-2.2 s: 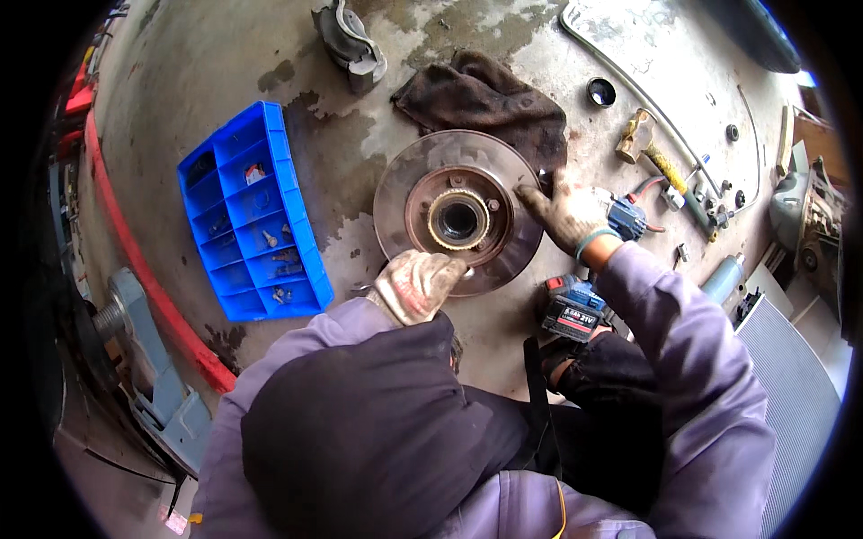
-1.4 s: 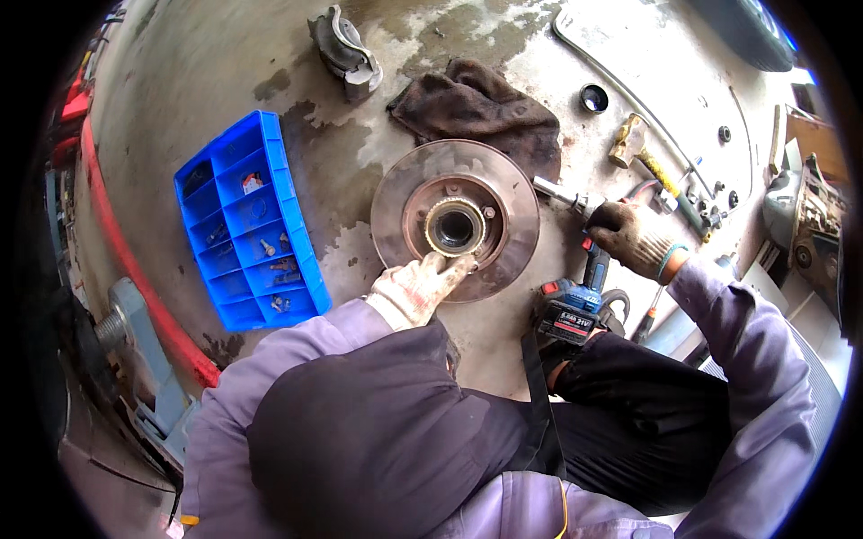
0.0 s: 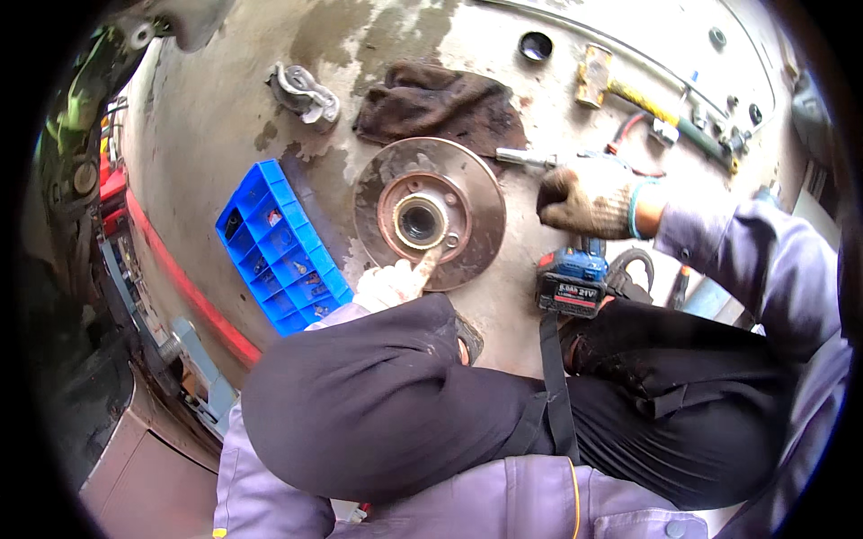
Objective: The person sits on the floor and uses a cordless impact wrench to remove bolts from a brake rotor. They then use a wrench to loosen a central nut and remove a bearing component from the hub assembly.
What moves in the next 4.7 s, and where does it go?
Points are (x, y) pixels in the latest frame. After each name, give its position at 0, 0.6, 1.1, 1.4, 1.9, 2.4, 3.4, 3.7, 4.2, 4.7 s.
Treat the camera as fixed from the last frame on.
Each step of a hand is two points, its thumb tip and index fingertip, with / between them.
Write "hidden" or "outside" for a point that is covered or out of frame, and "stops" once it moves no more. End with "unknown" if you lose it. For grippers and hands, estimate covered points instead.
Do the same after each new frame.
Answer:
brake rotor with hub: (426, 216) (426, 216) (427, 213) (411, 204) (382, 187) (349, 130) (327, 120) (333, 113) stops
blue cordless impact wrench: (588, 244) (588, 244) (588, 244) (588, 244) (588, 244) (578, 205) (452, 184) (460, 183) (464, 174) (484, 178)
silver combination wrench: hidden hidden hidden (381, 291) (332, 253) hidden hidden hidden hidden hidden
left hand: (419, 296)/(432, 262) (428, 291)/(442, 257) (471, 296)/(461, 236) (441, 263)/(436, 224) (407, 254)/(403, 191) (328, 177)/(344, 131) (303, 124)/(319, 120) (313, 123)/(324, 123) (310, 126)/(320, 128) (310, 131)/(325, 125)
right hand: (553, 217)/(556, 211) (536, 224)/(540, 222) (480, 205)/(486, 204) (463, 182)/(481, 191) (478, 153)/(506, 168) (575, 193)/(570, 201) (441, 185)/(441, 173) (445, 189)/(445, 170) (447, 182)/(446, 161) (470, 185)/(461, 168)

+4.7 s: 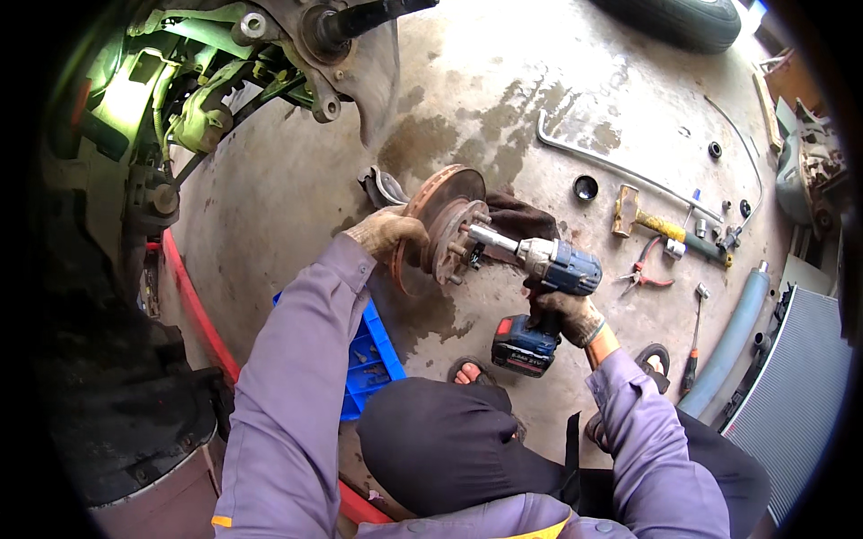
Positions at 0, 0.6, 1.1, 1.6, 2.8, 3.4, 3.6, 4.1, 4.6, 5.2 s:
brake rotor with hub: (441, 232) (448, 233) (470, 242) (485, 306) (492, 321) stops
blue cordless impact wrench: (550, 295) (599, 310) (603, 335) (600, 349) stops
silver combination wrench: hidden hidden hidden (421, 357) (507, 377) (568, 329) (592, 308) (579, 305) (587, 304) (588, 299)
rusty bolt: hidden (528, 234) (537, 292) hidden hidden hidden hidden hidden hidden hidden
left hand: (418, 240)/(426, 236) (438, 242)/(443, 244) (461, 281)/(456, 247) (488, 364)/(496, 313) (504, 396)/(513, 374) (542, 274)/(536, 245) (492, 336)/(498, 316) (505, 357)/(505, 346) (496, 381)/(499, 368) (509, 364)/(507, 351)
right hand: (538, 300)/(528, 286) (595, 311)/(583, 305) (608, 323)/(619, 320) (534, 275)/(539, 271) (555, 341)/(550, 337) (534, 352)/(519, 332) (559, 287)/(556, 293) (550, 311)/(573, 322) (556, 301)/(577, 313) (560, 310)/(579, 317)

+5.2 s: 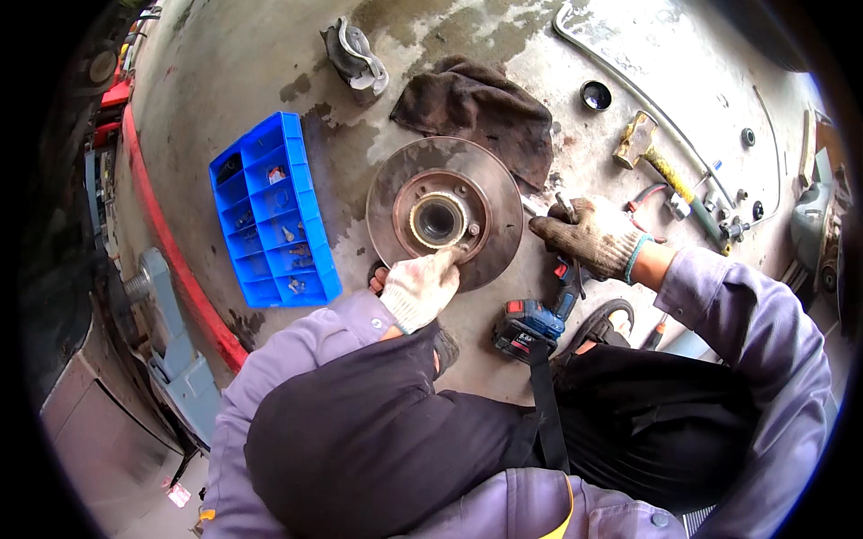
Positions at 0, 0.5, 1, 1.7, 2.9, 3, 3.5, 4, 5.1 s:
brake rotor with hub: (444, 216) (444, 216) (444, 216) (444, 216) (444, 216) (444, 216) (444, 216) (443, 219) (447, 177)
silver combination wrench: (570, 222) (566, 229) (553, 269) (530, 204) (546, 201) (556, 221) (558, 202) (551, 232) (567, 215)
steel hex nut: (473, 229) (473, 229) (473, 229) (473, 229) (473, 229) (473, 229) (473, 229) (473, 229) (472, 186)
left hand: (454, 274)/(455, 258) (446, 271)/(462, 240) (466, 271)/(469, 261) (439, 252)/(460, 246) (427, 271)/(430, 245) (449, 262)/(459, 220) (442, 248)/(439, 186) (374, 229)/(388, 230) (361, 172)/(376, 186)
right hand: (533, 224)/(553, 241) (531, 226)/(553, 243) (515, 229)/(532, 265) (474, 229)/(472, 248) (543, 192)/(562, 218) (544, 207)/(564, 229) (543, 207)/(555, 221) (500, 188)/(520, 221) (512, 163)/(531, 188)

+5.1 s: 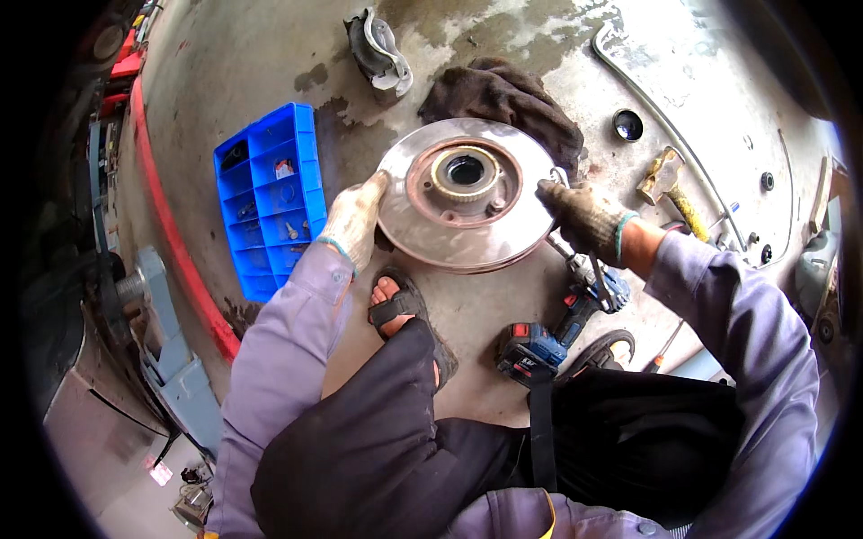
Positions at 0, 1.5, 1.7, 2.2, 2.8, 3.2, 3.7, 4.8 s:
brake rotor with hub: (467, 191) (495, 118) (498, 120) (493, 121) (492, 121) (500, 120) (504, 122) (497, 120)
silver combination wrench: (585, 245) (522, 148) (515, 155) (522, 150) (523, 147) stops
steel hex nut: (495, 208) (547, 129) (547, 129) (547, 129) (547, 129) (547, 129) (547, 129) hidden
left hand: (376, 176)/(390, 191) (500, 214)/(503, 158) (484, 216)/(498, 163) (493, 189)/(504, 148) (502, 201)/(513, 139) (508, 191)/(518, 140) (496, 190)/(511, 147) (529, 209)/(524, 137)
right hand: (537, 185)/(552, 211) (545, 152)/(532, 164) (575, 171)/(566, 178) (559, 156)/(562, 181) (562, 137)/(580, 129) (589, 107)/(575, 117) (559, 143)/(548, 170) (551, 151)/(546, 173)

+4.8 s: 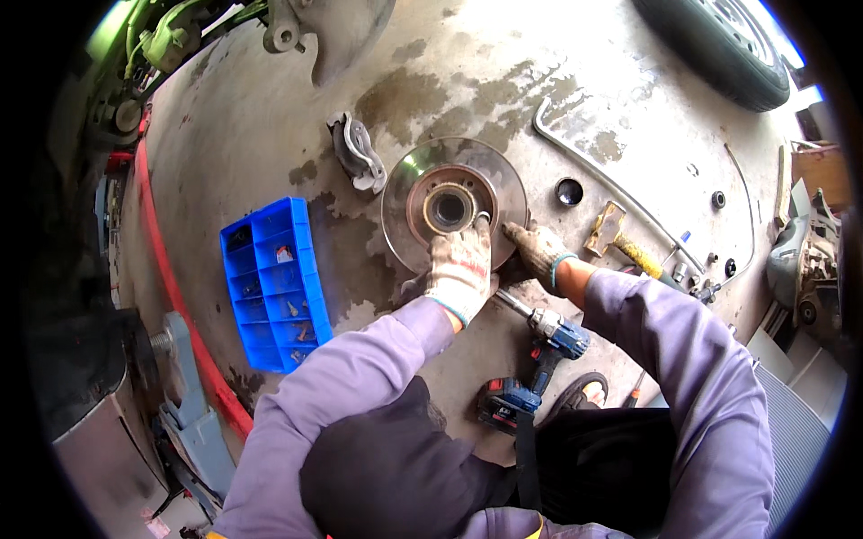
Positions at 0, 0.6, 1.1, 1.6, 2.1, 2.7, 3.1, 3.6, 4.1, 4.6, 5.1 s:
brake rotor with hub: (453, 208) (449, 210) (438, 211) (434, 205) (434, 204) (428, 201) (434, 206) (432, 191) (433, 183) (420, 161) (396, 145)
blue cordless impact wrench: (549, 358) (549, 358) (549, 358) (549, 358) (549, 358) (549, 358) (549, 358) (549, 358) (549, 358) (542, 356) (497, 258)
silver combination wrench: (479, 225) (473, 228) (461, 224) (448, 219) (449, 219) (443, 213) (449, 223) hidden hidden hidden hidden
left hand: (486, 281)/(474, 221) (478, 281)/(466, 220) (464, 279)/(462, 220) (429, 244)/(443, 214) (421, 246)/(433, 219) (412, 241)/(433, 211) (409, 261)/(441, 218) (437, 248)/(441, 200) (424, 235)/(431, 168) (398, 196)/(410, 157) (380, 166)/(388, 155)
right hand: (501, 228)/(502, 247) (494, 233)/(495, 251) (483, 236)/(481, 258) (475, 226)/(472, 253) (467, 220)/(464, 244) (460, 227)/(458, 245) (462, 241)/(459, 258) (444, 233)/(449, 237) (513, 233)/(517, 247) (533, 345)/(528, 352) (489, 242)/(481, 250)

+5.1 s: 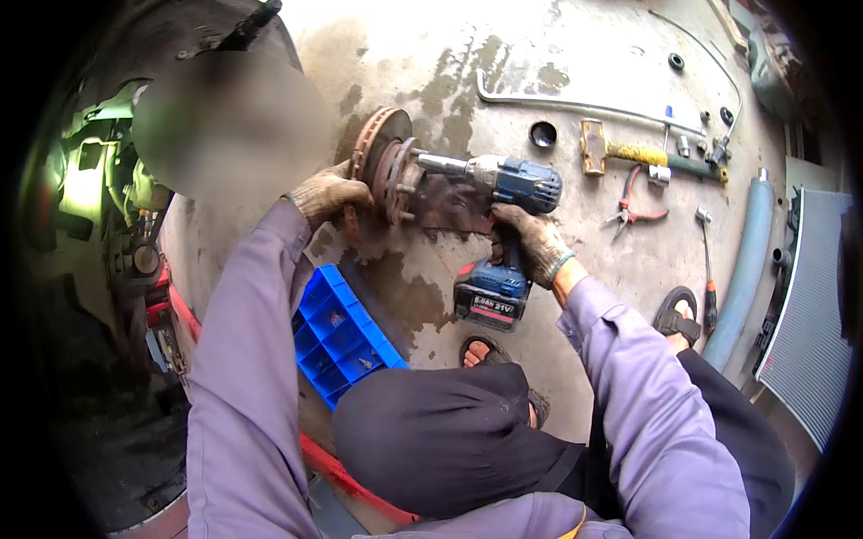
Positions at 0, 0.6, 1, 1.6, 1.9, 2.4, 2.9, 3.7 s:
brake rotor with hub: (380, 172) (400, 179) (404, 177) (402, 176) (405, 176) (406, 179) (403, 175) (432, 205)
blue cordless impact wrench: (511, 220) (501, 244) (496, 248) (496, 252) (499, 250) (513, 255) (570, 271) (619, 267)
left hand: (373, 194)/(377, 184) (387, 216)/(394, 185) (391, 219)/(397, 176) (387, 222)/(396, 185) (388, 223)/(397, 186) (391, 227)/(398, 184) (387, 219)/(401, 179) (450, 257)/(442, 199)
right hand: (500, 210)/(498, 222) (492, 237)/(482, 242) (489, 239)/(483, 249) (489, 241)/(482, 250) (489, 243)/(482, 252) (507, 246)/(491, 249) (569, 260)/(558, 269) (545, 261)/(545, 254)

